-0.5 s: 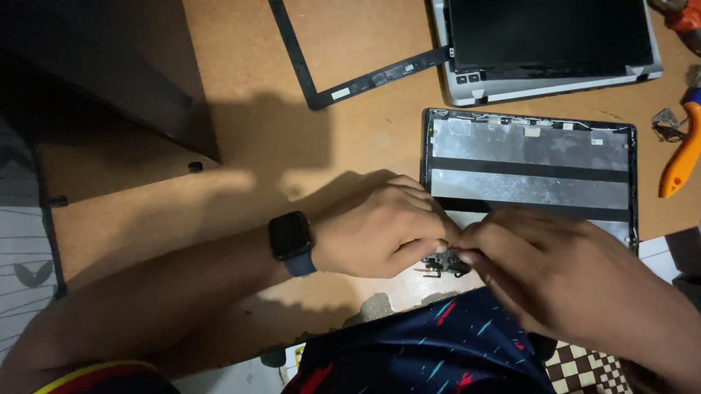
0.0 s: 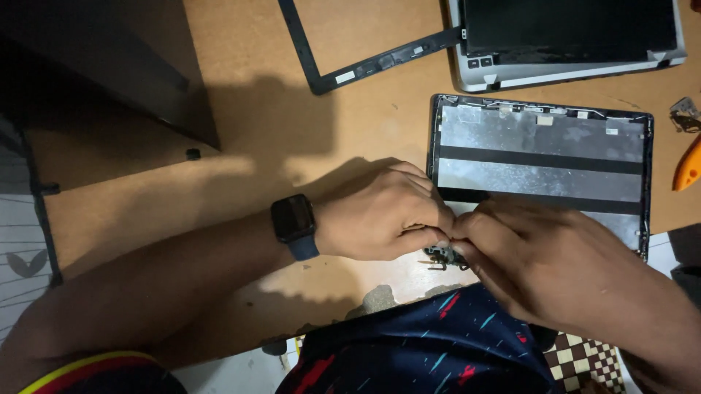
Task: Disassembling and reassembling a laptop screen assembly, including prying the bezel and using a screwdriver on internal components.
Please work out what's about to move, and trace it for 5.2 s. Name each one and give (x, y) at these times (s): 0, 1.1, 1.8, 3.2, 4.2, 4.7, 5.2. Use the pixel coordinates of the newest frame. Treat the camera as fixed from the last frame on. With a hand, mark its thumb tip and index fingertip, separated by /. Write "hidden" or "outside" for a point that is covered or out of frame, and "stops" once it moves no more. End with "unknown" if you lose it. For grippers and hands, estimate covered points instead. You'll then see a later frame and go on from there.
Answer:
red-handled screwdriver: hidden (454, 249) (466, 260) (526, 259) (527, 253) (524, 246) (478, 251)
left hand: (453, 241)/(454, 241) (436, 237)/(435, 258) (447, 243)/(448, 249) (379, 221)/(360, 234) (463, 229)/(470, 213) (460, 229)/(475, 223) (418, 200)/(426, 208)
right hand: (462, 256)/(472, 244) (461, 287)/(487, 264) (472, 302)/(444, 221) (534, 278)/(531, 246) (528, 261)/(550, 254) (529, 253)/(542, 240) (489, 257)/(487, 252)

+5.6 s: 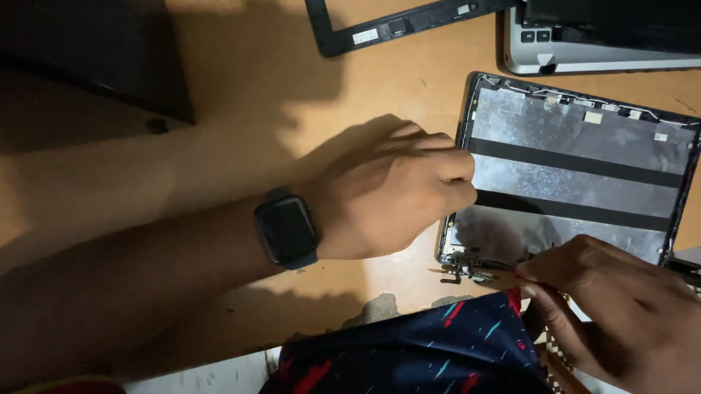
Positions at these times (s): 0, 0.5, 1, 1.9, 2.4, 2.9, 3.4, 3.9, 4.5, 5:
red-handled screwdriver: (514, 275) (507, 284) (514, 280) hidden hidden hidden (494, 265) (503, 260) (484, 242) (554, 251)
left hand: (435, 195)/(435, 209) (430, 177)/(440, 186) (424, 161)/(405, 172) (419, 163)/(409, 163) (422, 160)/(420, 160) (424, 165)/(458, 156) (422, 158)/(461, 172) (419, 162)/(460, 170) (422, 166)/(456, 171) (415, 159)/(459, 166)
right hand: (526, 282)/(526, 276) (492, 302)/(510, 267) (510, 307)/(511, 259) (511, 315)/(499, 263) (537, 326)/(497, 277) (532, 301)/(509, 268) (504, 294)/(503, 257) (529, 310)/(514, 259) (500, 283)/(500, 246) (515, 284)/(472, 246)

